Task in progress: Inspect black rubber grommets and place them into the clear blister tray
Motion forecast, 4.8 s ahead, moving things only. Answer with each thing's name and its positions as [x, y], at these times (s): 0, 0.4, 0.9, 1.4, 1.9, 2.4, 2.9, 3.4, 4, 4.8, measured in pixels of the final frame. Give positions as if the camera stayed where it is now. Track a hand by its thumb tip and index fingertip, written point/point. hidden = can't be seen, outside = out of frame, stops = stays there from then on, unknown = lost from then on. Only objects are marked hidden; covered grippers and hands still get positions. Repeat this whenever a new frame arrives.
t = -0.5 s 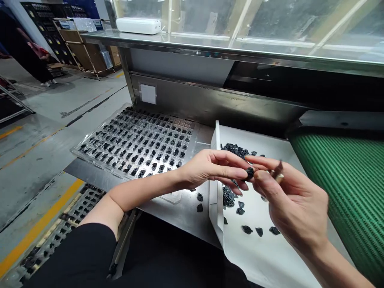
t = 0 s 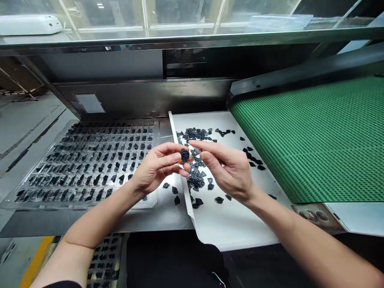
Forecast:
utility knife: [203, 156] [199, 157] [195, 159] [194, 162] [194, 161] [195, 159] [207, 160] [212, 152] [208, 158] [202, 160]
black rubber grommet: [185, 155] [184, 152] [183, 152] [184, 153] [184, 154] [184, 153] [191, 160] [162, 130] hidden hidden
left hand: [184, 154]/[188, 150] [183, 150]/[183, 147] [184, 152]/[182, 148] [183, 152]/[182, 149] [184, 152]/[182, 150] [184, 152]/[182, 149] [191, 160]/[188, 155] [163, 134]/[156, 125] [134, 123]/[134, 118] [128, 123]/[127, 119]
right hand: [201, 154]/[190, 143] [199, 158]/[189, 143] [197, 161]/[188, 145] [197, 161]/[188, 147] [198, 160]/[188, 147] [197, 162]/[189, 144] [190, 164]/[192, 138] [201, 149]/[197, 133] [197, 157]/[190, 142] [193, 159]/[187, 146]

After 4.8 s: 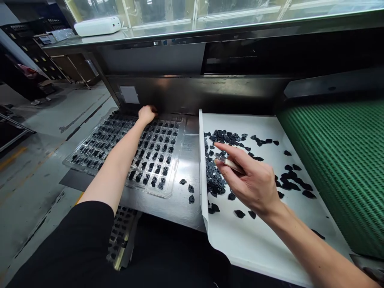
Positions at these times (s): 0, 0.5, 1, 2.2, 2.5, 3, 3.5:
utility knife: [230, 163] [241, 163] [239, 165] [234, 167] stops
left hand: [157, 115]/[157, 112] [176, 142]/[177, 139] [185, 180]/[187, 181] [192, 189]/[196, 184] [194, 205]/[189, 196] [192, 201]/[191, 201] [190, 198]/[192, 201]
right hand: [220, 161]/[216, 146] [228, 159]/[224, 145] [226, 159]/[221, 146] [221, 161]/[213, 152] [219, 162]/[209, 154] [220, 163]/[211, 155] [219, 162]/[211, 157]

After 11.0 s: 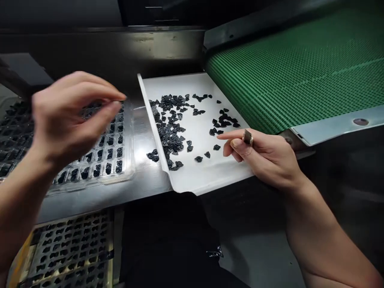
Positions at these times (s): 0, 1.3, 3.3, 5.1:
utility knife: [247, 138] [265, 138] stops
left hand: [84, 105]/[90, 104] [192, 130]/[193, 135] [197, 155]/[187, 158] [174, 160]/[183, 166]
right hand: [231, 143]/[219, 137] [244, 143]/[234, 138] [244, 144]/[234, 138] [248, 143]/[235, 139]

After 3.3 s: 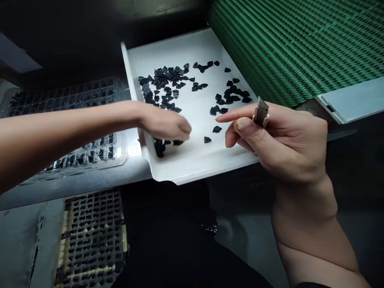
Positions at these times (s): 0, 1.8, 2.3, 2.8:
handful of black rubber grommets: hidden [171, 149] [164, 153] hidden
left hand: [186, 139]/[177, 142] [163, 145]/[176, 151] [169, 148]/[168, 155] [166, 153]/[164, 154]
right hand: [233, 124]/[219, 117] [236, 123]/[221, 119] [242, 118]/[220, 117] [241, 117]/[218, 117]

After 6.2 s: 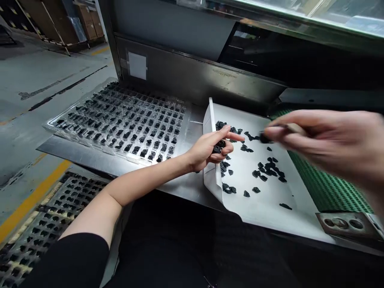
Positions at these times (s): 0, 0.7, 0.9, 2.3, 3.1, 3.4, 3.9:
utility knife: [295, 130] [249, 125] [247, 128] [255, 129] [233, 145] stops
handful of black rubber grommets: [219, 146] [214, 138] [211, 140] [205, 140] [209, 147] stops
black rubber grommet: [265, 137] [236, 125] [231, 131] [221, 132] [223, 138] stops
left hand: [237, 126]/[243, 141] [232, 124]/[227, 130] [229, 125]/[225, 133] [222, 129]/[225, 134] [223, 136]/[226, 140] [223, 135]/[224, 141] [220, 137]/[224, 143]
right hand: [261, 129]/[266, 132] [235, 122]/[227, 128] [233, 127]/[223, 129] [251, 127]/[239, 117] [234, 147]/[226, 134] stops

